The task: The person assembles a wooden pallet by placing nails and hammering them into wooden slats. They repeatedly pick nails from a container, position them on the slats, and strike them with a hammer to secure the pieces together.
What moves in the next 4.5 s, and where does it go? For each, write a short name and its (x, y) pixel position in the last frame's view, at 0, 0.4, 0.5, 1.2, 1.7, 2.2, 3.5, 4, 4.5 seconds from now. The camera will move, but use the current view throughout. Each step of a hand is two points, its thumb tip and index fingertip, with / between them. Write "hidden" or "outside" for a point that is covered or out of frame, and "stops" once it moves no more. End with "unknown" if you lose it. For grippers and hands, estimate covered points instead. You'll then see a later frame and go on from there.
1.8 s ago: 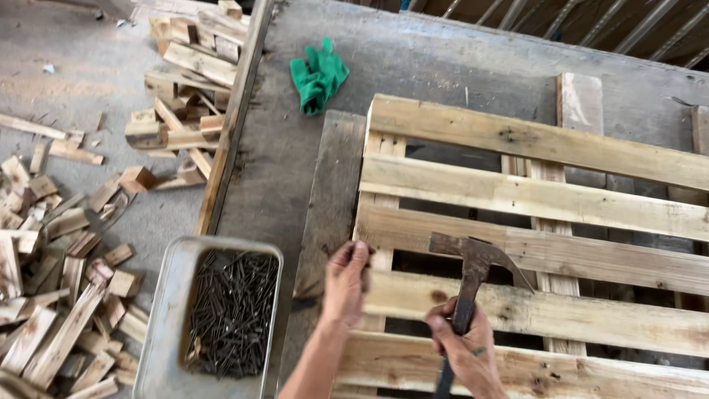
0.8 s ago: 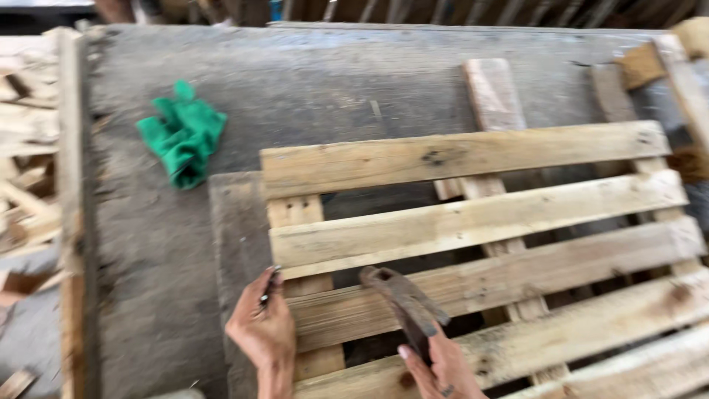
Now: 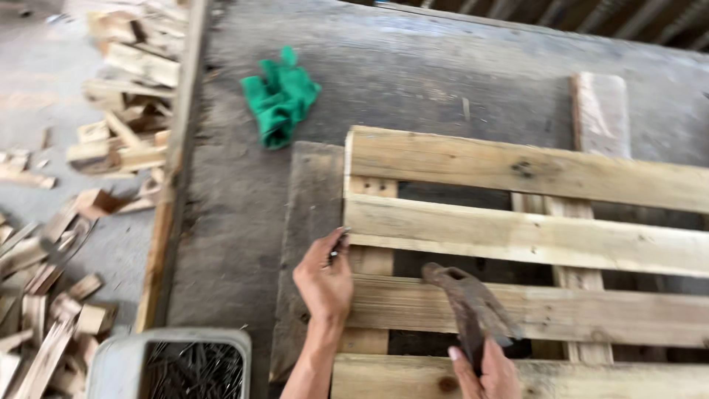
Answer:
claw hammer: (469, 319) (508, 286) (510, 284) (479, 306) (496, 298) (550, 290) (442, 220) (449, 225) (442, 244)
handful of nails: (335, 250) (317, 231) (314, 224) (358, 208) hidden hidden (370, 207) (369, 200) (326, 221)
steel nail: hidden hidden hidden (352, 204) hidden hidden (371, 206) stops
left hand: (342, 240)/(339, 231) (327, 214)/(329, 208) (327, 208)/(327, 200) (366, 202)/(364, 194) (390, 218)/(392, 194) (417, 221)/(418, 194) (362, 209)/(367, 190) (367, 200)/(367, 183) (310, 204)/(329, 210)
right hand: (455, 351)/(467, 339) (487, 311)/(502, 301) (486, 310)/(502, 301) (466, 336)/(478, 330) (482, 329)/(493, 319) (520, 319)/(530, 310) (441, 252)/(448, 245) (443, 260)/(450, 254) (440, 269)/(453, 258)

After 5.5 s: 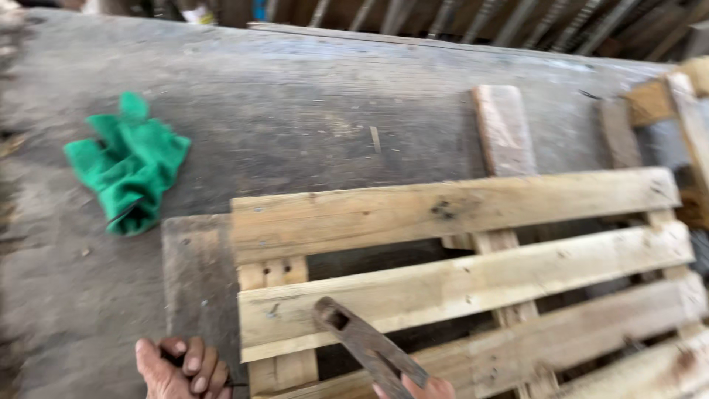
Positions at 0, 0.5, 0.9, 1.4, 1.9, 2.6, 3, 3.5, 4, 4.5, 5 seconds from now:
claw hammer: (374, 355) (338, 358) (405, 345) (393, 291) outside (360, 268) (493, 273) (395, 249) (429, 350) outside outside
handful of nails: (177, 359) (204, 341) (230, 324) (264, 302) (266, 278) (266, 277) (263, 284) (257, 276) (245, 336) outside outside
left hand: (143, 340)/(181, 346) (210, 317)/(221, 320) (211, 335)/(211, 335) (271, 300)/(252, 273) (273, 281)/(258, 254) (271, 274)/(256, 248) (269, 277)/(255, 252) (267, 272)/(252, 246) (183, 313)/(206, 286) (241, 389)/(248, 374) outside
right hand: (382, 383)/(389, 351) outside/(407, 371) (396, 371)/(416, 341) (390, 321)/(411, 315) outside/(500, 383) (344, 284)/(366, 270) (390, 298)/(394, 297) (385, 256)/(373, 284) (413, 373)/(430, 373) outside outside

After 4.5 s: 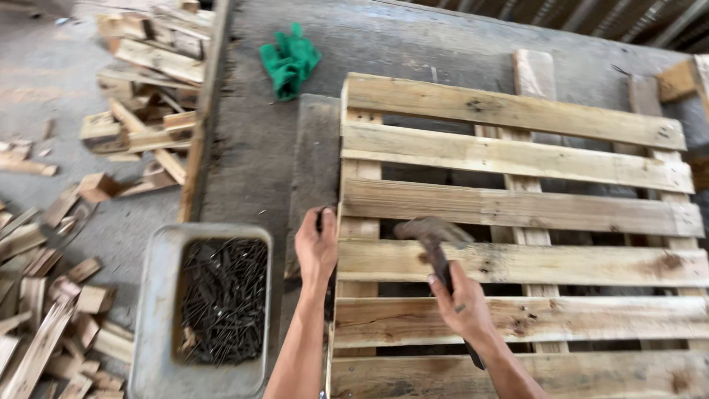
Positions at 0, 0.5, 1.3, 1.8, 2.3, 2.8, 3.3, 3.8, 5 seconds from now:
claw hammer: (439, 262) (429, 266) (430, 293) (455, 282) (453, 280) (446, 284) (442, 285) (493, 227) (427, 210)
handful of nails: (320, 222) (332, 247) (321, 233) (329, 194) (335, 200) (330, 202) (353, 201) hidden (342, 207)
steel nail: hidden hidden (325, 217) (329, 182) (338, 186) (333, 189) (360, 185) (367, 185) (364, 181)
left hand: (327, 212)/(330, 212) (327, 228)/(333, 233) (334, 225)/(336, 219) (336, 191)/(343, 193) (348, 192)/(352, 188) (343, 194)/(346, 192) (363, 194)/(364, 187) (365, 192)/(367, 185) (356, 198)/(348, 183)
right hand: (431, 273)/(439, 274) (427, 289)/(440, 284) (427, 311)/(437, 286) (448, 302)/(454, 296) (446, 299)/(449, 293) (439, 300)/(441, 293) (437, 302)/(441, 296) (466, 254)/(470, 248) (427, 225)/(441, 233)

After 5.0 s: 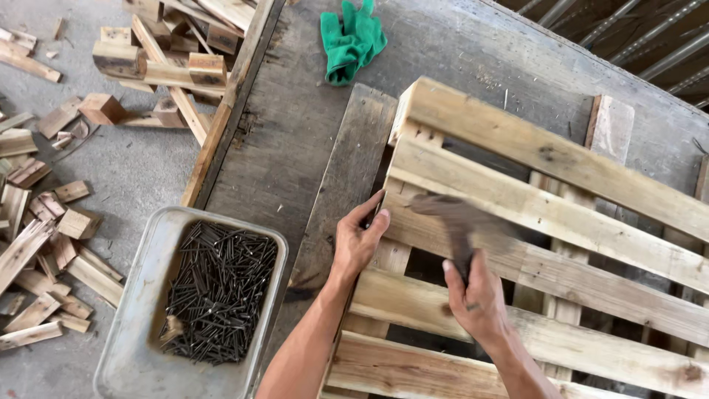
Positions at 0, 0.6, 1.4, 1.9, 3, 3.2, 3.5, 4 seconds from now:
claw hammer: (461, 249) (461, 243) (625, 344) (615, 337) (478, 250) (477, 256) (442, 308) (409, 327)
handful of nails: (368, 218) (366, 209) (367, 211) (368, 212) (344, 248) (333, 252) (329, 268) (324, 293)
left hand: (387, 214)/(381, 193) (387, 211)/(373, 188) (388, 209)/(377, 195) (389, 208)/(378, 195) (335, 226)/(342, 228) (348, 253)/(345, 240) (355, 305)/(344, 264) (345, 297)/(337, 260)
right hand: (457, 266)/(469, 278) (456, 267)/(461, 263) (511, 273)/(511, 277) (603, 335)/(590, 315) (461, 270)/(473, 274) (461, 275)/(470, 281) (426, 332)/(434, 324) (399, 356)/(410, 359)

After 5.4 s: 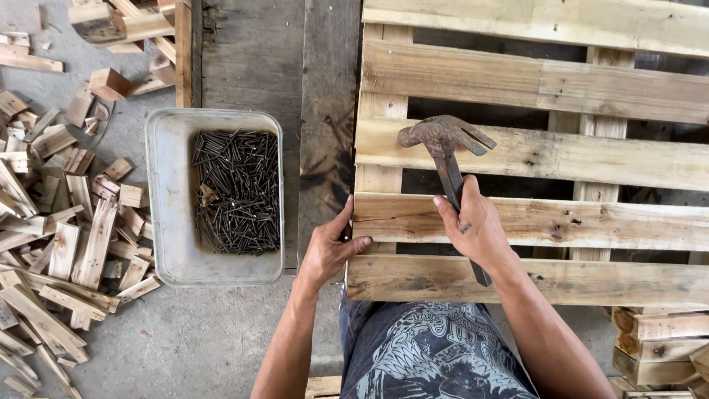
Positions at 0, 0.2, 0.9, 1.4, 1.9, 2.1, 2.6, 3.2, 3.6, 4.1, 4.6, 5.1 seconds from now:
claw hammer: (449, 172) (451, 171) (429, 179) (428, 168) (422, 176) (429, 172) (415, 182) (407, 199) (404, 197) (430, 191) (445, 227) (458, 230)
handful of nails: (346, 233) (345, 226) hidden hidden (325, 178) (320, 181) (312, 180) (300, 175) (307, 182) (335, 166) (364, 154) (380, 150)
steel nail: hidden hidden hidden hidden hidden hidden hidden hidden hidden (355, 155) (378, 144) (388, 133)
left hand: (371, 241)/(352, 194) (371, 232)/(351, 187) (342, 222)/(334, 191) (350, 136)/(342, 116) (314, 161)/(321, 151) (313, 162)/(314, 152) (306, 158)/(313, 152) (307, 171)/(308, 170) (324, 178)/(322, 172) (342, 157)/(349, 159) (373, 146)/(375, 145) (385, 138)/(384, 130)
right hand: (438, 197)/(460, 199) (441, 196)/(463, 196) (425, 207)/(443, 205) (425, 200)/(444, 200) (423, 202)/(440, 201) (424, 203)/(440, 198) (419, 212)/(437, 209) (415, 225)/(429, 221) (415, 225)/(430, 221) (423, 219)/(442, 209) (468, 242)/(472, 227) (478, 237)/(475, 229)

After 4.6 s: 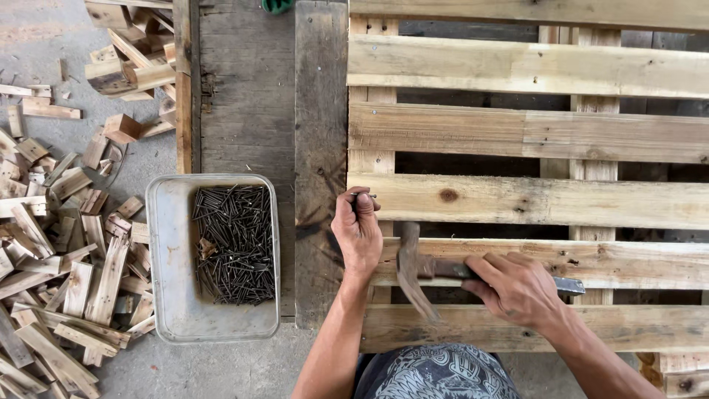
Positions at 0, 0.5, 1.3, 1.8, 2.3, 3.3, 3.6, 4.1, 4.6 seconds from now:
claw hammer: (443, 268) (458, 271) (464, 214) (464, 215) (461, 215) (473, 192) (499, 185) (639, 197) (524, 166)
handful of nails: (357, 203) (371, 200) (310, 185) (358, 176) (366, 175) (338, 202) (372, 208) (359, 203) (353, 201)
steel nail: (369, 196) (376, 187) (320, 174) (366, 167) (369, 168) (370, 175) stops
left hand: (366, 195)/(368, 193) (376, 188)/(374, 180) (331, 177)/(325, 170) (371, 165)/(363, 158) (373, 165)/(367, 157) (346, 191)/(347, 182) (382, 199)/(368, 180) (380, 196)/(357, 189) (375, 192)/(354, 190)
right hand: (467, 285)/(471, 268) (477, 279)/(475, 269) (461, 240)/(478, 241) (457, 238)/(472, 237) (454, 237)/(467, 241) (468, 221)/(485, 222) (486, 216)/(503, 215) (582, 226)/(582, 214) (521, 211)/(527, 210)

